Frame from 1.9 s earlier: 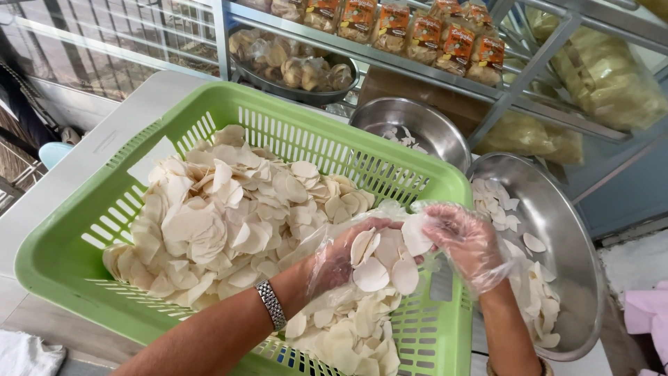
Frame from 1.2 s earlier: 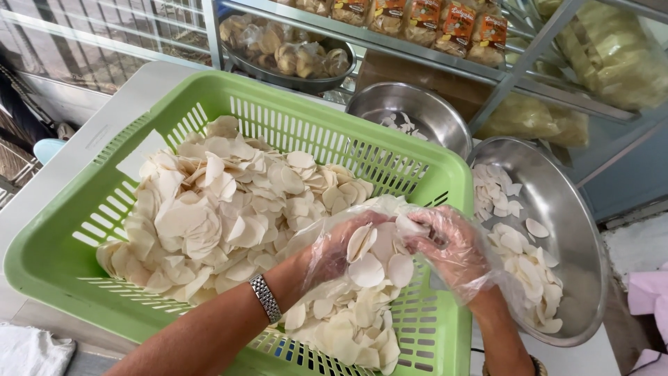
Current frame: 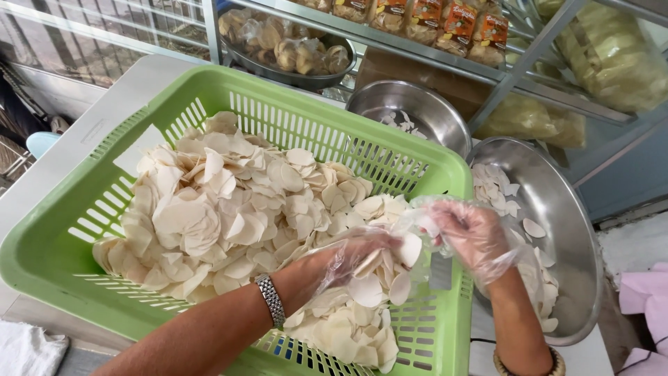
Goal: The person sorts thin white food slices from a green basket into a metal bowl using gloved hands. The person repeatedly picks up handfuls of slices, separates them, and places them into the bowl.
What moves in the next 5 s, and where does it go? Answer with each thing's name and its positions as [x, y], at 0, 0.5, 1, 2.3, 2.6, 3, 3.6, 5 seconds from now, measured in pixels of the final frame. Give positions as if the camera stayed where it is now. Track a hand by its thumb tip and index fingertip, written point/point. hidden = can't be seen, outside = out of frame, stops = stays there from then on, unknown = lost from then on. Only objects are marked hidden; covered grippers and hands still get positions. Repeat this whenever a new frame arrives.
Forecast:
handful of white slices: [380, 274] [369, 270] [371, 269] [371, 247] [375, 246] [378, 249] stops
thin white slice: [425, 222] [498, 189] hidden hidden hidden hidden hidden hidden
thin white slice: hidden hidden hidden [398, 253] [487, 239] hidden hidden hidden
left hand: [409, 225]/[405, 236] [384, 230]/[389, 239] [382, 230]/[392, 241] [366, 207]/[388, 212] [378, 211]/[387, 218] [380, 211]/[401, 217] [382, 208]/[408, 221] [380, 210]/[405, 224]
right hand: [428, 211]/[424, 205] [505, 191]/[510, 185] [520, 167]/[513, 172] [399, 276]/[406, 246] [509, 254]/[522, 244] [543, 281]/[531, 271] [400, 245]/[399, 229] [560, 262]/[557, 276]

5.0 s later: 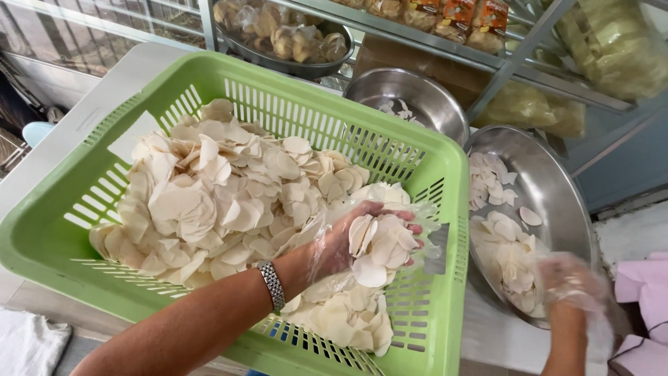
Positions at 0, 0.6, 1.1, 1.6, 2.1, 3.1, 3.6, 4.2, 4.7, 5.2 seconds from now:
small white slice piece: hidden [413, 235] [579, 193] hidden hidden hidden hidden hidden hidden hidden
thin white slice: hidden hidden hidden hidden [397, 236] [392, 243] [497, 226] hidden hidden hidden
thin white slice: hidden hidden hidden hidden hidden hidden [388, 241] [387, 238] [413, 234] hidden
left hand: [385, 205]/[411, 220] [383, 206]/[411, 217] [376, 208]/[400, 218] [378, 205]/[401, 213] [387, 206]/[409, 214] [381, 206]/[387, 220] [381, 209]/[401, 218] [377, 203]/[400, 214] [384, 205]/[407, 219] [386, 200]/[410, 212]
right hand: [564, 260]/[560, 274] [414, 246]/[413, 236] [561, 205]/[573, 201] [502, 227]/[484, 200] [473, 237]/[455, 228] [390, 273]/[389, 230] [523, 229]/[525, 224] [450, 256]/[453, 237] [433, 237]/[432, 231] [542, 264]/[545, 277]

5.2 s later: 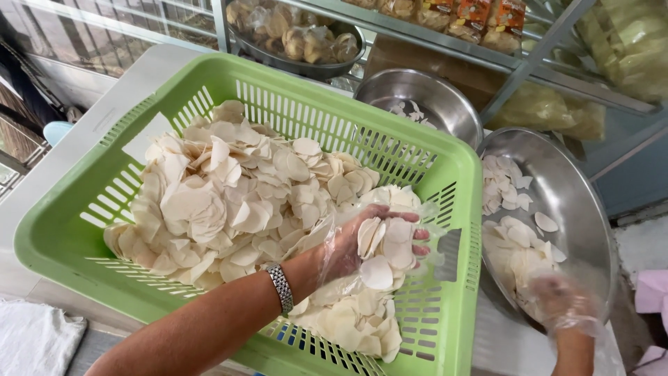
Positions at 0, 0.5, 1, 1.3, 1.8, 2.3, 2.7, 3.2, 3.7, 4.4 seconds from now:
handful of white slices: [383, 249] [387, 247] [386, 248] [386, 251] [391, 245] [390, 236] [395, 234] [395, 231] [392, 233] [396, 246]
thin white slice: hidden hidden hidden [401, 246] [406, 235] [403, 225] [474, 238] hidden hidden hidden
left hand: [392, 206]/[417, 218] [404, 209]/[407, 224] [401, 208]/[412, 222] [403, 206]/[421, 223] [399, 200]/[413, 212] [388, 197]/[411, 207] [396, 198]/[420, 209] [375, 179]/[427, 210] [379, 184]/[423, 210] [401, 199]/[432, 231]
right hand: [555, 272]/[558, 286] [514, 285]/[456, 217] [406, 247]/[411, 228] [455, 217]/[458, 205] [564, 181]/[560, 170] [416, 282]/[411, 253] [494, 257]/[492, 249] [561, 284]/[564, 289] [430, 256]/[431, 230] [410, 270]/[421, 221]

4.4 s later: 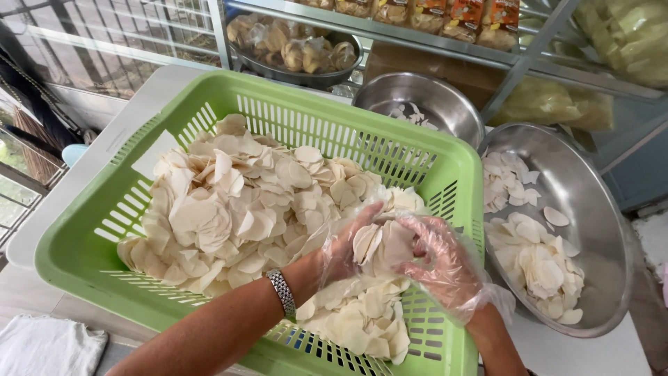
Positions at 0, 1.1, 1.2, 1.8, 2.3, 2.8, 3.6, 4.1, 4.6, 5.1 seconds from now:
handful of white slices: [380, 247] [384, 248] [382, 248] [388, 261] [381, 256] [378, 251] [381, 256] [372, 246] [372, 227] [393, 209]
thin white slice: hidden [406, 241] [408, 239] [415, 247] [480, 243] hidden hidden hidden hidden hidden
small white slice piece: hidden hidden hidden hidden hidden hidden [432, 236] [620, 171] hidden hidden
thin white slice: hidden hidden hidden hidden hidden hidden hidden [386, 237] [382, 216] [443, 191]
left hand: [382, 200]/[416, 230] [405, 209]/[418, 225] [410, 214]/[419, 235] [415, 247]/[426, 256] [397, 233]/[412, 234] [390, 221]/[415, 229] [392, 219]/[406, 238] [374, 207]/[400, 224] [366, 193]/[397, 203] [386, 172]/[416, 176]
right hand: [395, 269]/[403, 220] [423, 238]/[425, 229] [424, 238]/[426, 230] [494, 269]/[470, 232] [511, 250]/[516, 239] [597, 275]/[593, 269] [452, 243]/[450, 233] [612, 176]/[617, 181] [436, 223]/[428, 205] [470, 196]/[477, 178]

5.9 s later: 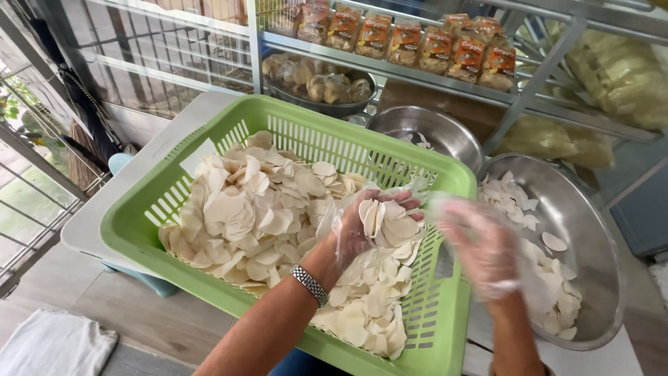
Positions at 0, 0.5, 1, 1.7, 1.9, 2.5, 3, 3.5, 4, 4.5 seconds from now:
handful of white slices: [388, 221] [394, 223] [385, 215] [386, 223] [380, 227] [393, 244] [391, 246] [391, 243] [390, 253] [386, 244]
thin white slice: hidden [409, 206] [433, 204] hidden hidden hidden hidden hidden hidden hidden
left hand: [383, 192]/[405, 196] [393, 194]/[404, 203] [387, 190]/[415, 195] [380, 189]/[407, 194] [388, 198]/[398, 204] [395, 208]/[423, 219] [400, 216]/[412, 223] [427, 214]/[427, 227] [401, 228]/[411, 227] [393, 221]/[411, 218]
right hand: [451, 226]/[447, 209] [411, 208]/[414, 205] [449, 198]/[450, 204] [460, 187]/[456, 177] [387, 227]/[390, 207] [438, 213]/[443, 213] [409, 248]/[408, 235] [418, 244]/[423, 222] [421, 229]/[422, 226] [451, 141]/[456, 135]

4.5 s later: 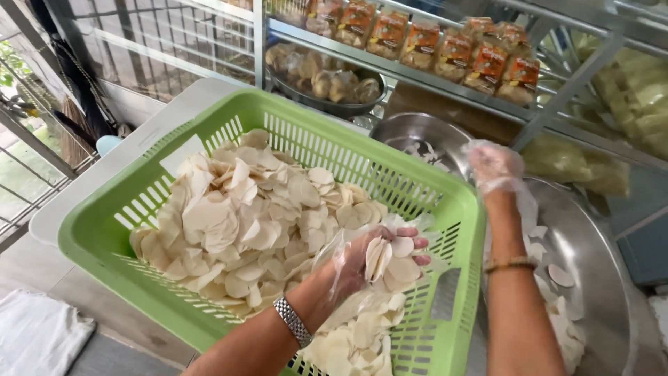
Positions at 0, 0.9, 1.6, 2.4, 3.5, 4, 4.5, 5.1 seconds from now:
handful of white slices: [391, 261] [386, 266] [389, 239] [383, 226] [395, 220] [402, 216] [405, 234] [405, 234]
round white slice: hidden hidden hidden hidden hidden [409, 210] [425, 198] [427, 193]
left hand: [401, 237]/[420, 236] [398, 233]/[406, 238] [377, 198]/[403, 210] [378, 169]/[400, 188] [408, 204]/[411, 205] [397, 185]/[407, 193] [401, 215]/[407, 184] [392, 200]/[399, 174]
right hand: [465, 158]/[471, 152] [571, 212]/[561, 210] [399, 230]/[389, 225] [408, 198]/[405, 177] [402, 224]/[411, 200] [421, 203]/[438, 175] [441, 196]/[447, 184] [434, 196]/[437, 193]

